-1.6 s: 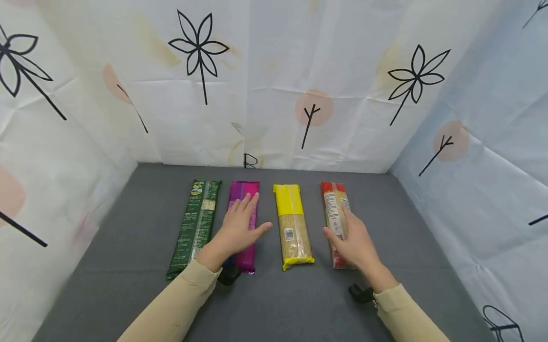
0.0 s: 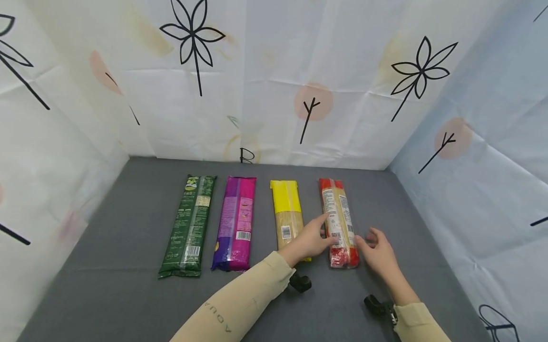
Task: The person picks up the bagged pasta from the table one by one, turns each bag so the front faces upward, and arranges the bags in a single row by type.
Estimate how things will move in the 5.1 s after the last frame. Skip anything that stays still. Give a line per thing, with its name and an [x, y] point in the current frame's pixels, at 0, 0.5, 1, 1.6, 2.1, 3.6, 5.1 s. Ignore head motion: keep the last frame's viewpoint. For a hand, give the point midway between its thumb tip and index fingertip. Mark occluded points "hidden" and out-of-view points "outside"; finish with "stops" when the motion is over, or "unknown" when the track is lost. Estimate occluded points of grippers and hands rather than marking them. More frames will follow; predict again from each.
red pasta bag: [338, 220] [338, 220] [338, 220] [333, 219] [325, 209] [327, 209] [333, 216]
left hand: [333, 227] [333, 234] [331, 230] [328, 218] [317, 205] [320, 204] [307, 207]
right hand: [364, 234] [353, 234] [342, 233] [339, 229] [333, 230] [338, 228] [338, 218]

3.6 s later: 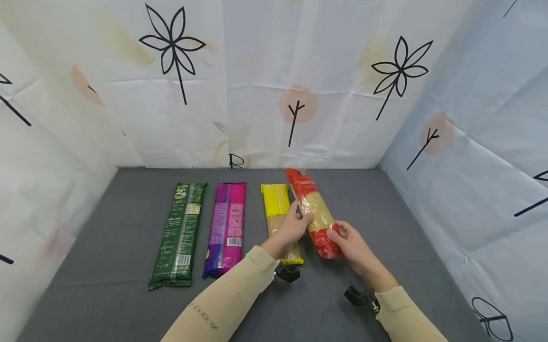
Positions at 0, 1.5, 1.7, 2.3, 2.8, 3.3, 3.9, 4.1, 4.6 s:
left hand: [309, 206] [296, 209] [283, 205] [270, 202] [274, 208] [273, 209] [273, 210] [272, 210] [268, 206]
right hand: [327, 228] [327, 218] [318, 216] [293, 224] [289, 231] [285, 235] [282, 235] [281, 233] [279, 227]

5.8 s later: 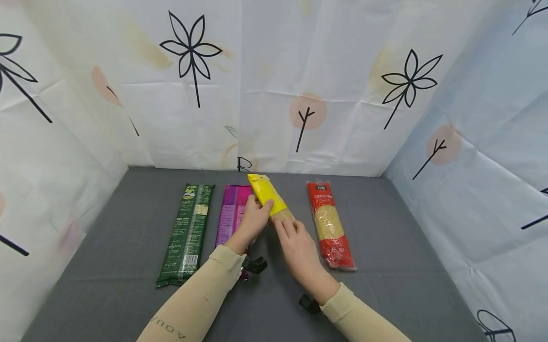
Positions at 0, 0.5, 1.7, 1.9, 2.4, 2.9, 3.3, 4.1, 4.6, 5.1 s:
yellow pasta bag: [281, 216] [276, 217] [276, 222] [279, 221] [287, 219] [287, 220] [286, 224] stops
left hand: [267, 198] [264, 199] [266, 203] [269, 204] [276, 211] [277, 218] [277, 221] [269, 223] [235, 211] [230, 207]
right hand: [277, 230] [276, 233] [282, 231] [284, 229] [291, 223] [291, 224] [289, 226] [288, 222] [262, 220] [245, 231]

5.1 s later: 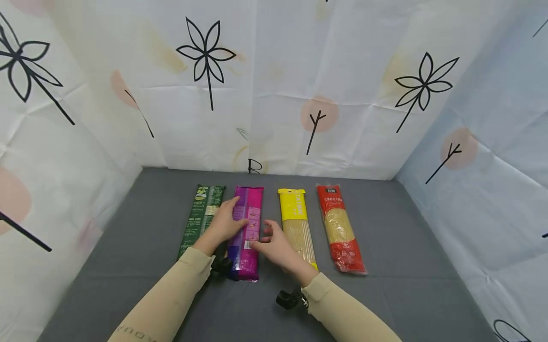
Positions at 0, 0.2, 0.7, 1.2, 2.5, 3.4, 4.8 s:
purple and pink pasta bag: [247, 231] [247, 231] [246, 230] [247, 230] [254, 222] [254, 213] [241, 207]
left hand: [241, 208] [240, 208] [241, 210] [242, 206] [245, 201] [242, 190] [224, 187]
right hand: [256, 232] [254, 235] [253, 237] [253, 237] [257, 225] [254, 220] [247, 230]

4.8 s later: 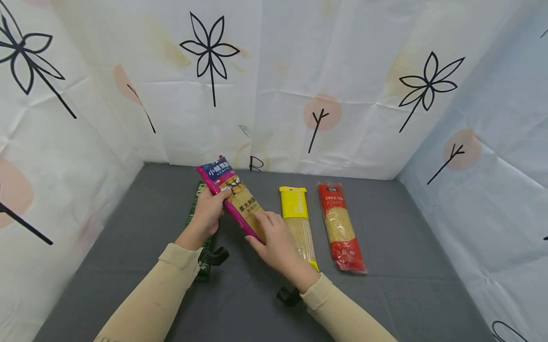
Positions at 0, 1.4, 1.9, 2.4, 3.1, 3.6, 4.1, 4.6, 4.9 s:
purple and pink pasta bag: [241, 203] [250, 224] [254, 222] [255, 228] stops
left hand: [225, 184] [234, 192] [241, 200] [245, 214] [245, 220] [244, 220] [243, 221] [219, 207] [209, 204]
right hand: [247, 227] [257, 230] [261, 228] [261, 231] [265, 233] [265, 233] [265, 231] [238, 222] [226, 221]

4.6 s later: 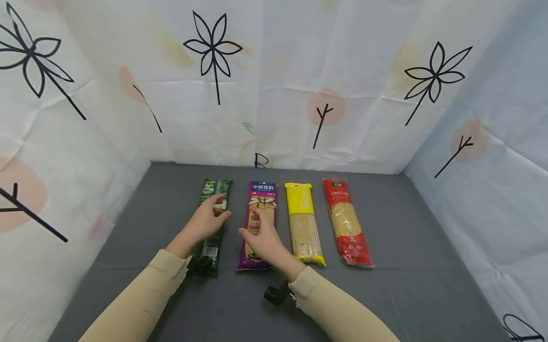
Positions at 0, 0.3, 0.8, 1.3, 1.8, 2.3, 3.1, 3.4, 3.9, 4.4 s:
green pasta bag: [209, 225] [209, 225] [209, 225] [210, 225] [212, 227] [212, 231] [214, 230] [216, 219] [212, 198] [210, 204]
left hand: [225, 204] [215, 202] [209, 202] [207, 206] [208, 209] [208, 212] [209, 208] [209, 195] [204, 181] [199, 186]
right hand: [244, 219] [232, 218] [222, 226] [219, 230] [220, 231] [214, 235] [217, 229] [218, 219] [212, 215] [203, 225]

